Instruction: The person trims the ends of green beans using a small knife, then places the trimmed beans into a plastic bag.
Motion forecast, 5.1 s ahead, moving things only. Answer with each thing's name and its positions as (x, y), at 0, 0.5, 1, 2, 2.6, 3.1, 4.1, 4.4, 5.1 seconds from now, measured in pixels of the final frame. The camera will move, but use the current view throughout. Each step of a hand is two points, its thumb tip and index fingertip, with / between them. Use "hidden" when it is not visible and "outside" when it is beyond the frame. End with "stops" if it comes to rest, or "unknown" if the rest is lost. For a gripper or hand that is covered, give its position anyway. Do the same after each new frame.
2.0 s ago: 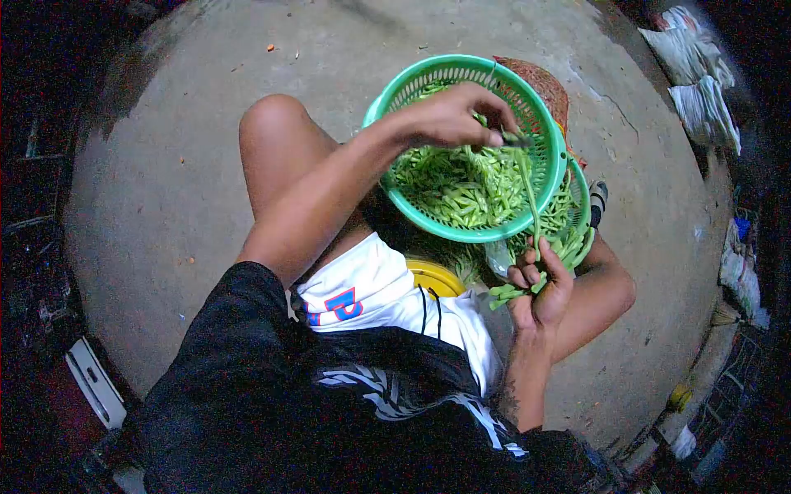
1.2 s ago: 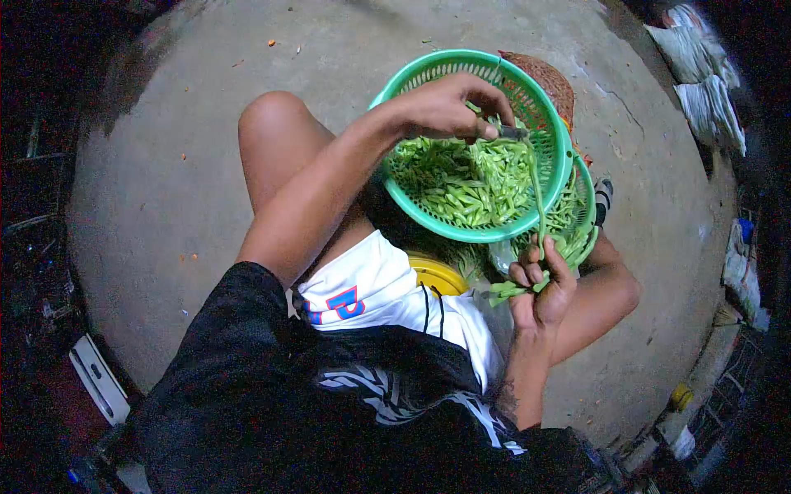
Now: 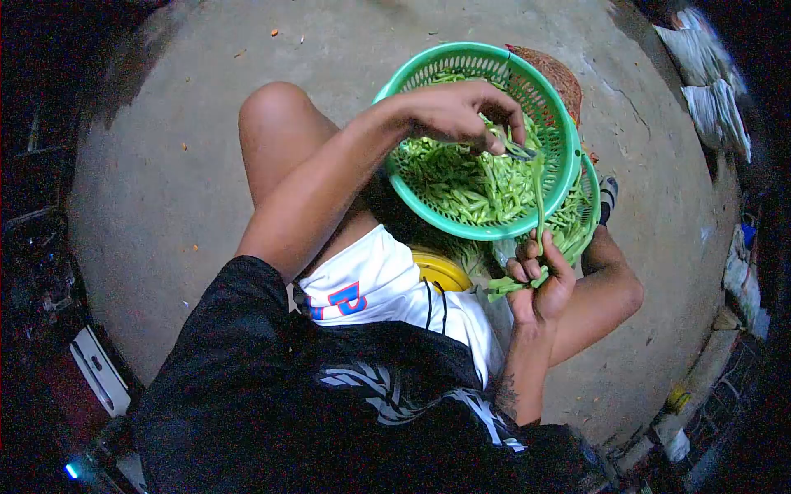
small knife: (515, 151) (522, 171) (526, 199) (510, 157) (513, 154) (516, 178) (521, 185) (522, 160) (514, 176)
bunch of long green beans: (540, 269) (538, 264) (533, 259) (530, 258) (529, 257) (529, 252) (517, 238) (525, 244) (524, 254)
left hand: (502, 160)/(521, 145) (508, 175)/(522, 155) (508, 199)/(533, 184) (494, 163)/(516, 148) (500, 162)/(521, 147) (505, 182)/(529, 168) (506, 184)/(528, 172) (508, 161)/(523, 145) (501, 179)/(524, 166)
right hand: (550, 235)/(540, 232) (547, 228)/(535, 224) (543, 221)/(530, 216) (538, 221)/(526, 213) (537, 217)/(525, 210) (536, 215)/(526, 203) (524, 199)/(495, 185) (536, 209)/(516, 203) (530, 217)/(511, 214)

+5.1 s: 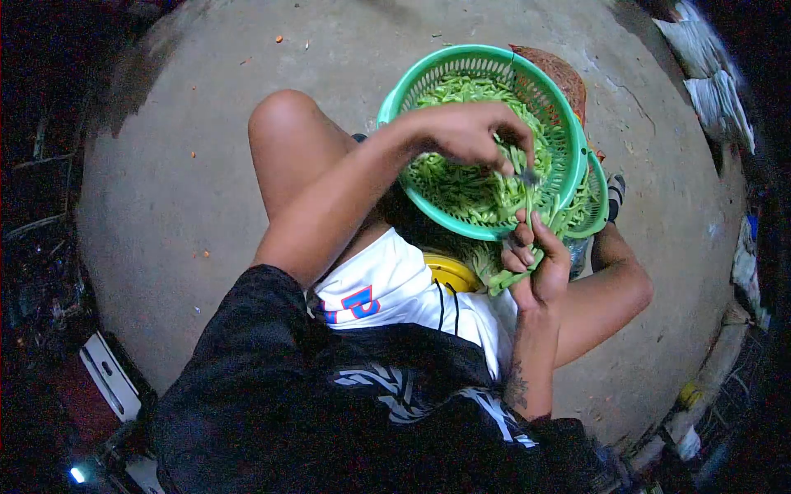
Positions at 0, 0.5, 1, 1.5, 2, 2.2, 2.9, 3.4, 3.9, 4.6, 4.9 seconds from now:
small knife: (523, 175) (517, 151) (528, 189) (515, 153) (526, 201) (520, 169) (529, 203) (529, 195) (496, 146) (527, 146) (530, 144)
bunch of long green beans: (535, 253) (539, 253) (537, 248) (541, 254) (538, 250) (540, 252) (539, 250) (538, 249) (543, 201) (558, 186) (548, 212)
left hand: (509, 178)/(532, 165) (503, 161)/(523, 145) (509, 189)/(532, 171) (501, 161)/(521, 148) (512, 194)/(533, 181) (506, 177)/(530, 163) (513, 201)/(537, 186) (512, 195)/(535, 183) (478, 142)/(504, 121) (513, 149)/(532, 128) (519, 153)/(531, 134)
right hand: (539, 216)/(521, 214) (543, 214)/(524, 209) (541, 209)/(522, 207) (546, 217)/(532, 217) (544, 211)/(527, 208) (544, 213)/(528, 210) (547, 216)/(538, 207) (544, 210)/(533, 208) (549, 215)/(549, 196) (545, 172)/(535, 168) (540, 193)/(523, 196)

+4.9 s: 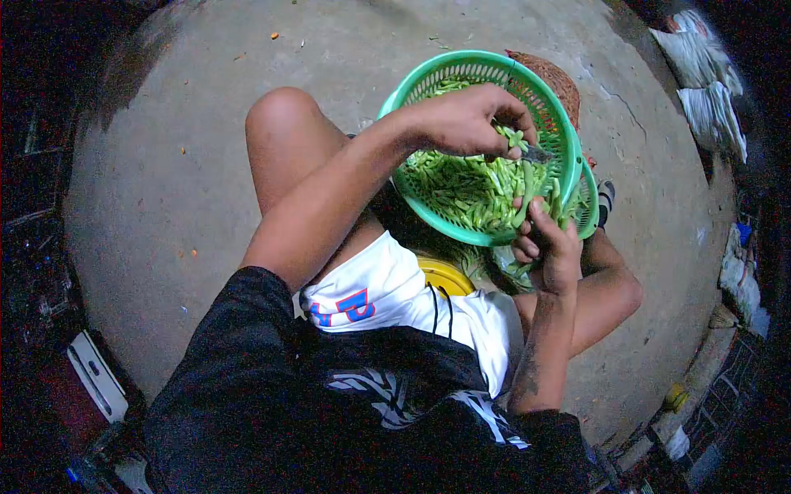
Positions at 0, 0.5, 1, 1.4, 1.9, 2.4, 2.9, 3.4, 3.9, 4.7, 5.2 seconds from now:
small knife: (530, 153) (535, 168) (522, 152) (523, 160) (535, 205) (526, 185) (532, 198) (530, 206) (525, 177) (515, 199) (527, 195)
bunch of long green beans: (545, 220) (541, 260) (542, 266) (544, 267) (540, 260) (539, 259) (537, 256) (535, 255) (534, 258) (515, 246) (517, 249)
left hand: (519, 162)/(531, 143) (521, 175)/(531, 153) (506, 160)/(523, 146) (510, 166)/(528, 149) (520, 207)/(541, 192) (514, 192)/(537, 179) (518, 200)/(539, 180) (512, 211)/(533, 195) (511, 184)/(530, 173) (499, 201)/(519, 194) (512, 196)/(536, 189)
right hand: (539, 202)/(521, 204) (551, 223)/(532, 222) (552, 235)/(539, 231) (551, 234)/(539, 235) (548, 226)/(535, 226) (546, 225)/(532, 221) (544, 220)/(526, 215) (543, 218)/(526, 216) (539, 222)/(529, 216) (506, 210)/(503, 201) (513, 214)/(491, 207)

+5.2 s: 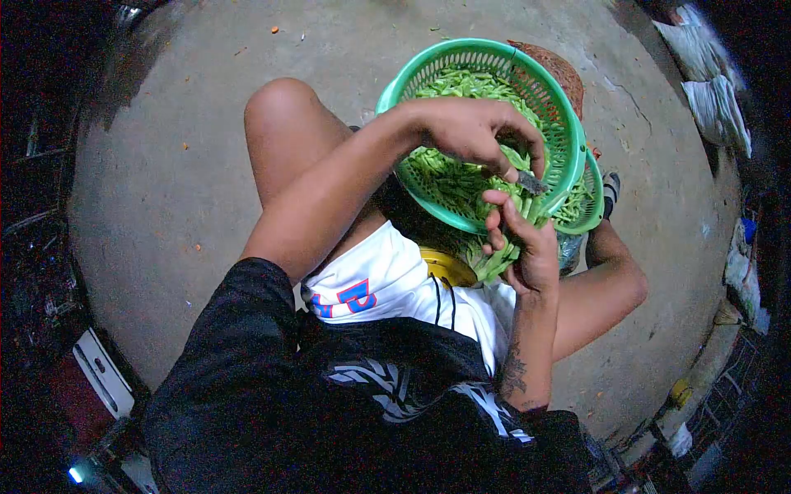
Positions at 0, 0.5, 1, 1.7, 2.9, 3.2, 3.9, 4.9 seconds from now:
small knife: (526, 182) (526, 132) (528, 155) (522, 156) (525, 170) (522, 151) (520, 164) (517, 170)
bunch of long green beans: (518, 237) (540, 244) (541, 258) (541, 265) (535, 260) (536, 259) (534, 254) (519, 231)
left hand: (512, 183)/(536, 175) (516, 139)/(523, 126) (518, 161)/(530, 137) (510, 160)/(527, 140) (506, 167)/(529, 156) (502, 155)/(522, 139) (507, 170)/(525, 155) (507, 166)/(529, 154)
right hand: (512, 201)/(491, 195) (564, 205)/(536, 195) (552, 222)/(532, 215) (549, 230)/(536, 231) (544, 221)/(528, 220) (545, 221)/(530, 219) (541, 214)/(528, 212) (524, 194)/(505, 182)

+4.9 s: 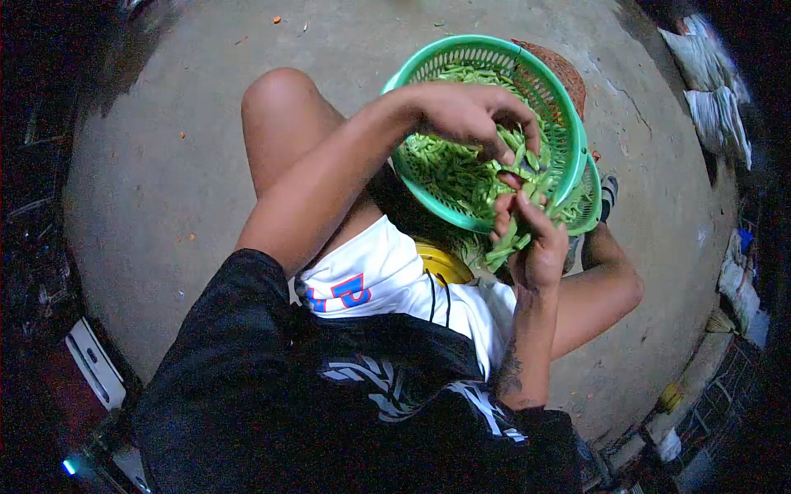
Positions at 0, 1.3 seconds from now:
bunch of long green beans: (520, 230) (543, 246)
right hand: (527, 193)/(507, 180) (538, 217)/(524, 215)

